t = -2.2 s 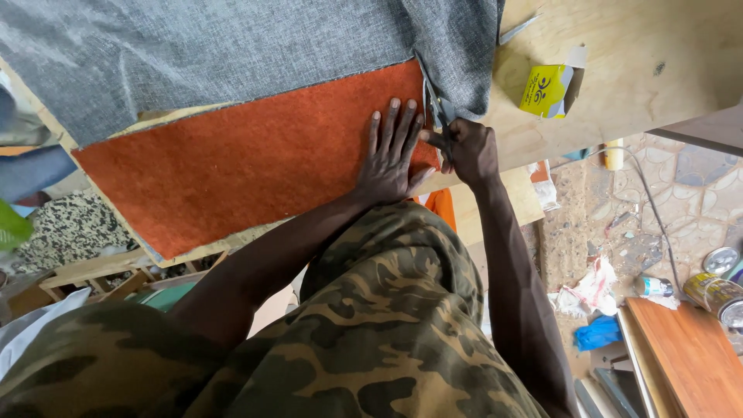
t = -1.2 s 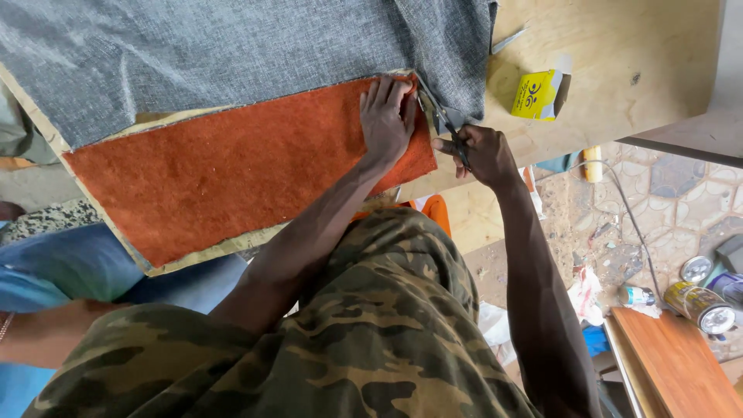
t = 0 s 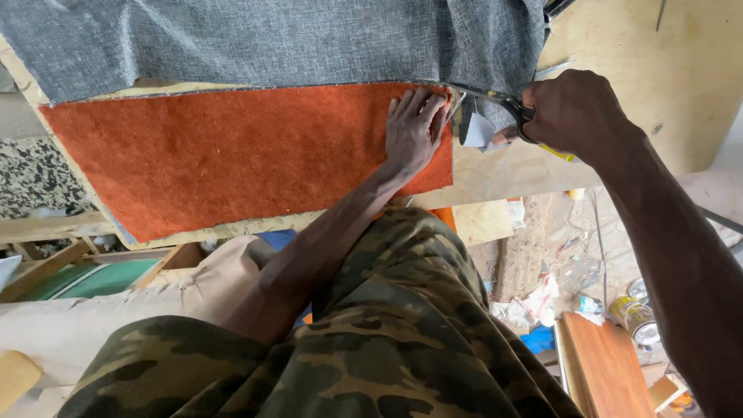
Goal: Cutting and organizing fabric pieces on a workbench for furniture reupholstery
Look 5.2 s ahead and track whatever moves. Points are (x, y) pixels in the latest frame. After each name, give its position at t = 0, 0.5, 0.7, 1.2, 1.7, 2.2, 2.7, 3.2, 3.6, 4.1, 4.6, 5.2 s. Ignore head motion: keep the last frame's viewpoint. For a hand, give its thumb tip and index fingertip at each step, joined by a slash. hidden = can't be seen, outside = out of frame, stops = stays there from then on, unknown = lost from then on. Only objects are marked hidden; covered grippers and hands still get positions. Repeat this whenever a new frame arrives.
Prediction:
black-handled scissors: (499, 101) (508, 118) (516, 150) (464, 130) (454, 144) stops
long orange fabric piece with pale backing: (246, 157) (246, 157) (259, 156) (229, 182) (195, 183) (210, 154) (293, 140) stops
grey fabric strip: hidden hidden hidden hidden (268, 200) (389, 177) (303, 405) (193, 349) (211, 371) (194, 363) (198, 343) (187, 341)
yellow tape measure: hidden (109, 368) (109, 368) (109, 368) (109, 368) (109, 368) (109, 368) (109, 368) (106, 367) (202, 286) hidden hidden
left hand: (447, 104)/(443, 104) (439, 108)/(438, 119) (433, 114)/(439, 110) (354, 208)/(353, 194) (334, 258)/(330, 246) (194, 282)/(196, 270) (116, 203)/(98, 176) (177, 403)/(171, 405) (212, 382)/(226, 382) (189, 366)/(189, 384) (196, 353)/(200, 363) (185, 344)/(171, 368)
right hand: (500, 139)/(547, 119) (524, 152)/(555, 161) (501, 168)/(521, 168) (469, 167)/(489, 150) (343, 277)/(347, 261) (442, 204)/(454, 200) outside (117, 336)/(123, 327) (127, 380)/(91, 399) (178, 297)/(181, 286) (42, 351)/(34, 303) (159, 326)/(163, 308)

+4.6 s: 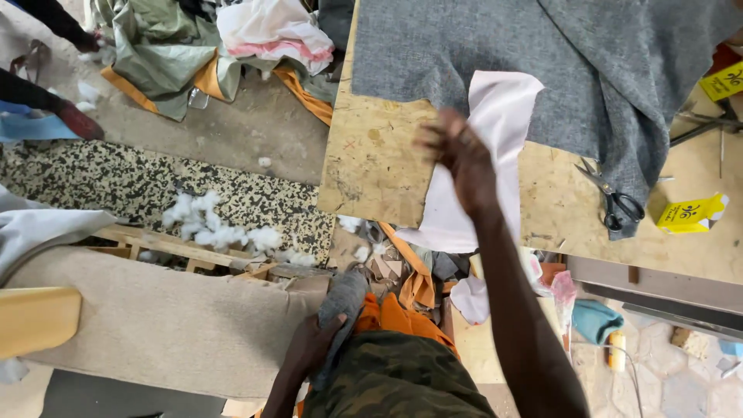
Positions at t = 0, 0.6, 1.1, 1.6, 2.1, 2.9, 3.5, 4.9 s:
long orange fabric piece with pale backing: (493, 145) (493, 145) (493, 145) (493, 145) (493, 145) (493, 145) (491, 189) (490, 169)
grey fabric strip: (341, 311) (332, 304) (256, 342) (27, 409) (160, 314) stops
large grey fabric sheet: (534, 52) (534, 52) (534, 52) (534, 52) (534, 52) (526, 12) outside outside
rounded grey fabric panel: hidden hidden hidden hidden hidden hidden outside (720, 21)
left hand: (344, 315)/(334, 337) (334, 303)/(309, 326) (204, 339)/(218, 349) (112, 397)/(96, 403) (372, 240)/(361, 229) (468, 187)/(461, 188) (505, 134)/(508, 133) (511, 127)/(511, 121)
right hand: (462, 129)/(440, 114) (400, 227)/(388, 225) (294, 349)/(267, 324) (274, 290)/(270, 285) (452, 259)/(449, 255) (625, 175)/(652, 176) (560, 1)/outside (635, 64)/(685, 39)

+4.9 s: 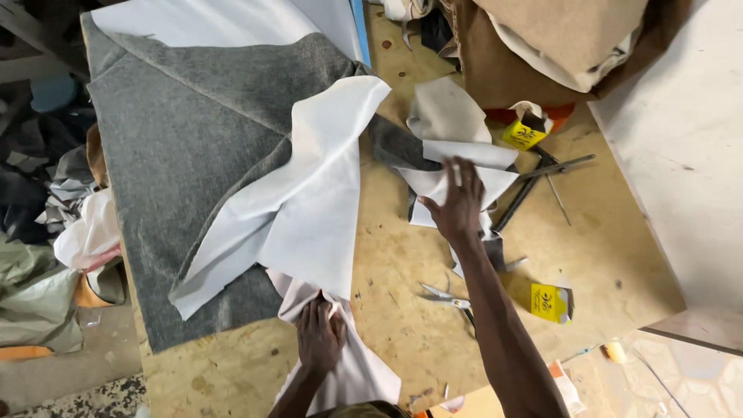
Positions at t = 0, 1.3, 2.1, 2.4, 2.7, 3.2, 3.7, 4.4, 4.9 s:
long orange fabric piece with pale backing: (342, 354) (314, 377) (301, 252) (307, 238) (315, 222) stops
large grey fabric sheet: (226, 163) (226, 163) (226, 163) (226, 163) (212, 223) (212, 257) stops
rounded grey fabric panel: (447, 168) outside (445, 382) (446, 383) (422, 381) (382, 336) (362, 352) (355, 357) (355, 357)
left hand: (335, 314)/(332, 305) (344, 256)/(326, 234) (283, 123)/(283, 126) unknown
right hand: (417, 196)/(446, 158) outside (398, 411)/(412, 393) (379, 379)/(391, 350) (299, 387)/(309, 359) (365, 370)/(387, 339) (401, 398)/(407, 376) (403, 383)/(406, 342) outside

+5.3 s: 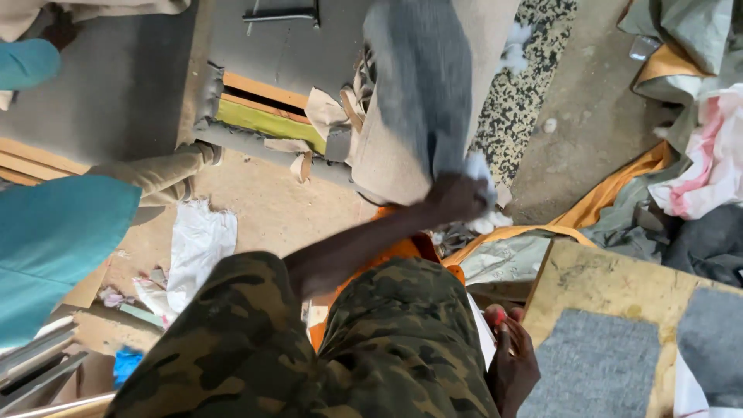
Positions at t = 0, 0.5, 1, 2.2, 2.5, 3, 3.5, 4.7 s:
grey fabric strip: (427, 93) (448, 167) (478, 178) (496, 99) stops
large grey fabric sheet: (712, 348) (712, 348) (712, 348) (712, 348) (712, 348) (712, 348) outside outside
left hand: (484, 203)/(484, 202) (478, 257)/(509, 230) (408, 133)/(428, 114) (542, 293)/(552, 276) (554, 336)/(564, 321) (584, 344)/(590, 328) outside (704, 332)/outside
right hand: (505, 326)/(512, 319) (533, 284)/(536, 277) (597, 277)/(624, 262) (525, 370)/(525, 364) outside outside outside outside

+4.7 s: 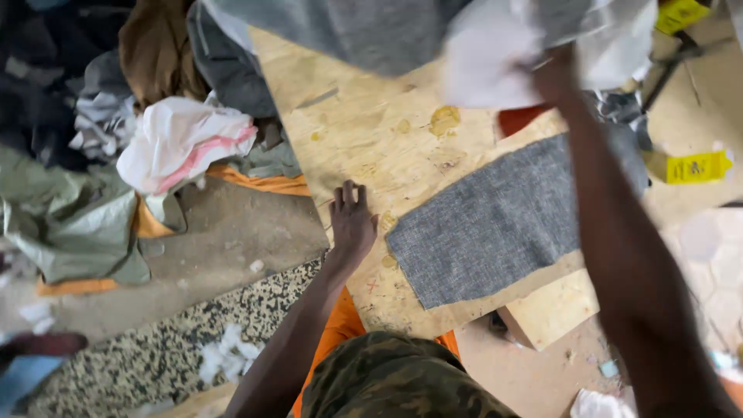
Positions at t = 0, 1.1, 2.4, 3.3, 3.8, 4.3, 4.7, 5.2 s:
long orange fabric piece with pale backing: (499, 64) (440, 106) stops
small orange fabric square with pale backing: (526, 291) (526, 291) (541, 277) (542, 378) (494, 274) (466, 235) (463, 234) (450, 241)
left hand: (377, 218)/(363, 192) (351, 249)/(349, 214) unknown
right hand: (462, 98)/(486, 75) (416, 341)/(424, 343) (533, 301)/(533, 295) (557, 408)/(565, 411) (547, 298)/(553, 298) (450, 277)/(457, 284) (440, 281)/(440, 287) (436, 302)/(443, 310)

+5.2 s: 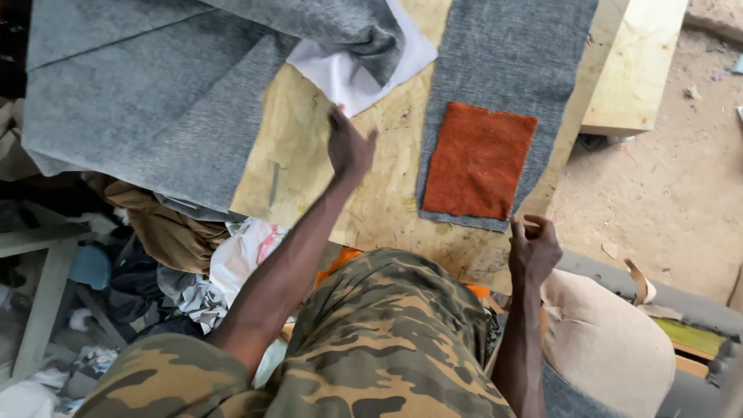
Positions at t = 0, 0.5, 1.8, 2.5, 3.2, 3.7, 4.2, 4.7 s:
black-handled scissors: hidden hidden hidden outside outside (560, 190) (466, 190) (449, 255)
long orange fabric piece with pale backing: (360, 70) outside outside stops
small orange fabric square with pale backing: (478, 161) (478, 161) (478, 161) (478, 161) (478, 161) (478, 161) (466, 164) (463, 159)
left hand: (375, 129)/(342, 114) outside (399, 33)/(384, 11) (529, 78)/(520, 27) (532, 83)/(525, 32) (448, 102)/(445, 94) (444, 112)/(440, 109) (414, 140)/(408, 136)
right hand: (514, 218)/(525, 218) (497, 227)/(498, 228) outside outside (594, 12)/(607, 10) (541, 195)/(535, 206) (446, 213)/(466, 211) (433, 270)/(449, 271)

